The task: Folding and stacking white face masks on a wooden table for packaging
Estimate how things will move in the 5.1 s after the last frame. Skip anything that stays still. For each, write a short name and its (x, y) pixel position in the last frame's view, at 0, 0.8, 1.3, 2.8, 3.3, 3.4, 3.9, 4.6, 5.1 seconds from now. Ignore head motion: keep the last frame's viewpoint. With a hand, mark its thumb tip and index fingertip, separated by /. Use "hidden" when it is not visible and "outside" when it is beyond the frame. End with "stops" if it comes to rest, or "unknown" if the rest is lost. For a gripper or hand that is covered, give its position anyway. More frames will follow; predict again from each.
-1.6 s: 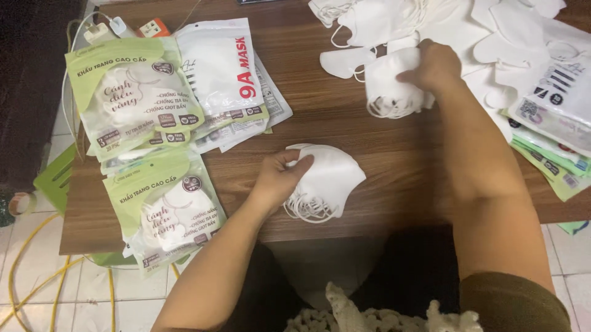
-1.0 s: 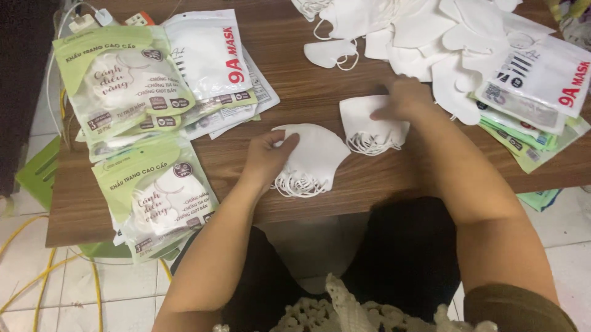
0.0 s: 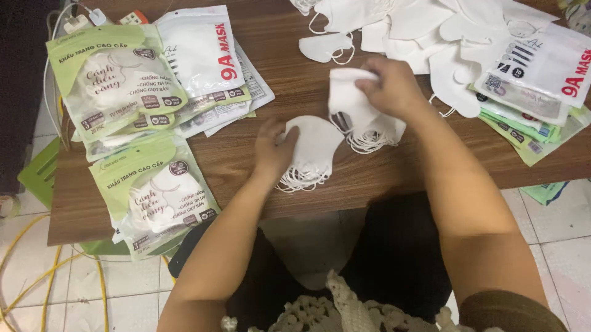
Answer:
white face mask: (355, 98) (315, 142) (304, 138) hidden hidden hidden hidden hidden hidden
white face mask: hidden hidden (369, 112) (314, 144) (307, 139) (307, 137) (307, 139) hidden hidden
white face mask: hidden hidden hidden hidden hidden (372, 123) (367, 120) (327, 130) (317, 143)
left hand: (295, 128)/(297, 129) (296, 125)/(300, 123) (277, 128)/(268, 106) (294, 124)/(295, 125) (294, 123)/(296, 124) (291, 121)/(293, 123) (284, 123)/(291, 129) (289, 121)/(295, 123) (299, 123)/(302, 125)
right hand: (358, 83)/(366, 63) (309, 128)/(311, 124) (349, 122)/(357, 94) (304, 136)/(305, 124) (322, 116)/(324, 108) (347, 102)/(352, 96) (360, 122)/(361, 102) (326, 113)/(327, 108) (313, 125)/(314, 121)

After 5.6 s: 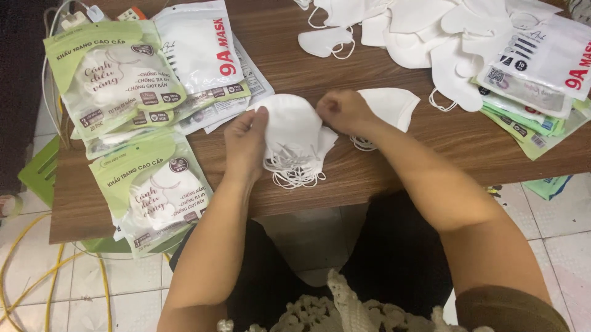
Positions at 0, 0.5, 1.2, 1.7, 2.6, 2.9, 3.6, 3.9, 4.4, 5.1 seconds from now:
stack of white face masks: (290, 131) (281, 119) (293, 131) (289, 133) (301, 136) (301, 136) (301, 136) (301, 136) (296, 139) (309, 141)
bunch of white face masks: (309, 161) (298, 167) (371, 113) stops
white face mask: (290, 123) (282, 111) (295, 122) hidden hidden hidden hidden hidden hidden hidden
white face mask: hidden hidden (374, 105) (334, 103) (303, 130) (303, 130) (303, 130) (303, 130) hidden hidden
white face mask: hidden hidden hidden hidden hidden hidden (369, 107) (370, 106) (338, 115) (314, 135)
left hand: (263, 108)/(269, 110) (251, 104)/(257, 104) (269, 110)/(274, 111) (275, 113)/(282, 116) (285, 115)/(290, 115) (285, 116)/(289, 115) (285, 116)/(289, 115) (286, 115)/(290, 115) (284, 116)/(290, 119) (298, 122)/(298, 121)
right hand: (317, 111)/(320, 108) (299, 154)/(305, 130) (384, 99)/(386, 85) (343, 86)/(340, 82) (365, 102)/(378, 75) (368, 103)/(379, 89) (369, 100)/(380, 94) (374, 95)/(378, 91) (339, 88)/(336, 90) (326, 98)/(325, 97)

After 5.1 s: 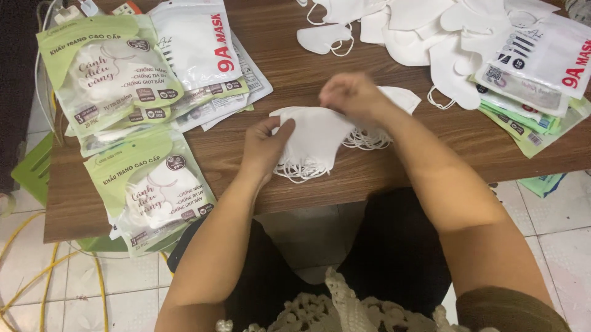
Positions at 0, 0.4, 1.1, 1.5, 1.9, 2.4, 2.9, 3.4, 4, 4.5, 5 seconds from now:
stack of white face masks: (307, 141) (309, 140) (302, 139) (311, 142) (309, 143) (309, 142) (311, 146) (311, 145) (308, 147) (312, 147) (356, 136)
white face mask: hidden (371, 109) (360, 92) (318, 134) (313, 137) (312, 135) (313, 138) (314, 137) hidden hidden hidden
white face mask: hidden hidden hidden hidden hidden hidden (371, 110) (373, 110) (326, 137) (321, 139) hidden
left hand: (296, 122)/(297, 120) (293, 121)/(294, 118) (286, 119)/(290, 119) (296, 118)/(299, 117) (298, 120)/(298, 119) (297, 121)/(296, 119) (297, 124)/(295, 121) (295, 123)/(296, 121) (297, 123)/(297, 121) (305, 125)/(302, 123) (355, 117)/(347, 112)
right hand: (325, 97)/(323, 96) (367, 106)/(376, 89) (356, 86)/(366, 74) (316, 116)/(319, 113) (315, 108)/(315, 105) (367, 108)/(374, 93) (367, 110)/(370, 91) (368, 109)/(370, 100) (317, 127)/(311, 104) (316, 129)/(311, 99) (363, 53)/(369, 40)

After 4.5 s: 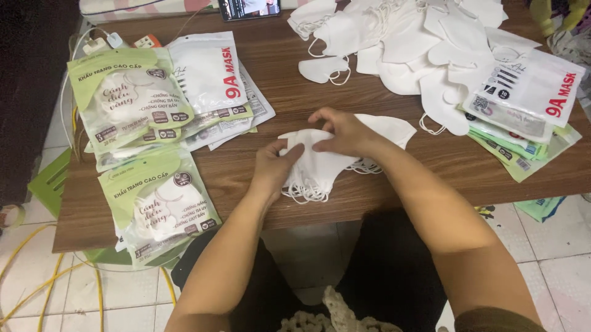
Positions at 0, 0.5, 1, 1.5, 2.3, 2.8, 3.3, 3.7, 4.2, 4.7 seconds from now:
stack of white face masks: (312, 166) (355, 157) (298, 146) (294, 154) (299, 157) (298, 153) (295, 153) (293, 155) (305, 161) (303, 154)
small bunch of white face masks: hidden hidden (342, 155) (346, 137) (341, 142) stops
white face mask: hidden hidden hidden (349, 131) (307, 151) (302, 147) (299, 147) hidden hidden hidden
white face mask: hidden hidden hidden hidden hidden (349, 133) (350, 134) (330, 139) (313, 155) (306, 149)
left hand: (306, 146)/(304, 144) (353, 139)/(347, 134) (279, 128)/(272, 112) (283, 144)/(289, 130) (294, 134)/(293, 134) (285, 134)/(289, 133) (279, 133)/(282, 133) (285, 132)/(291, 133) (297, 136)/(301, 136) (288, 134)/(292, 134)
right hand: (316, 149)/(312, 122) (360, 82)/(365, 71) (347, 160)/(348, 128) (365, 141)/(362, 115) (315, 135)/(313, 133) (350, 136)/(354, 113) (351, 119)/(354, 110) (330, 120)/(330, 121) (309, 138)/(310, 131) (358, 134)/(356, 114)

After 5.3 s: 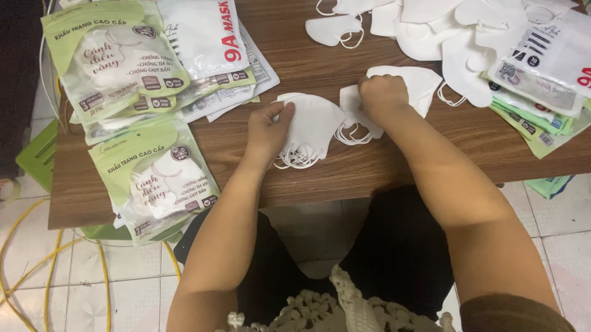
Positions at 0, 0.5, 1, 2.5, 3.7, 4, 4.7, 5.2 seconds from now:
white face mask: (360, 108) (360, 107) (364, 109) (314, 122) (310, 120) hidden hidden hidden
white face mask: hidden hidden hidden (362, 110) (363, 107) (354, 87) (321, 130) (317, 125)
right hand: (368, 102)/(372, 93) (367, 102)/(373, 90) (372, 98)/(372, 87) (365, 107)/(365, 86) (373, 86)/(374, 82) (371, 65)/(368, 61) (323, 105)/(320, 100) (362, 104)/(367, 78)

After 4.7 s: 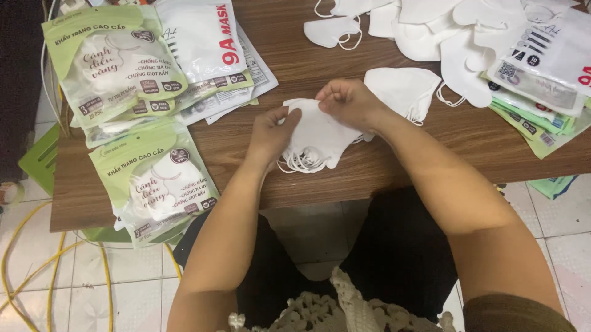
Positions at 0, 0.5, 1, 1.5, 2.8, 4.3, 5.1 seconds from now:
stack of white face masks: (403, 92) (403, 92) (403, 92) (403, 92) (385, 104) (387, 114) (387, 114)
white face mask: hidden (362, 110) (354, 92) (331, 127) (316, 135) hidden hidden
white face mask: hidden hidden hidden hidden (384, 94) (344, 96) (314, 127)
left hand: (301, 110)/(303, 110) (300, 111)/(302, 110) (294, 109)/(300, 110) (291, 108)/(295, 109) (297, 118)/(294, 116) (287, 114)/(294, 106) (299, 109)/(303, 109)
right hand: (322, 107)/(318, 102) (361, 106)/(366, 79) (361, 74)/(360, 73) (326, 107)/(324, 102) (372, 102)/(388, 72) (355, 76)/(356, 72) (373, 110)/(381, 84)

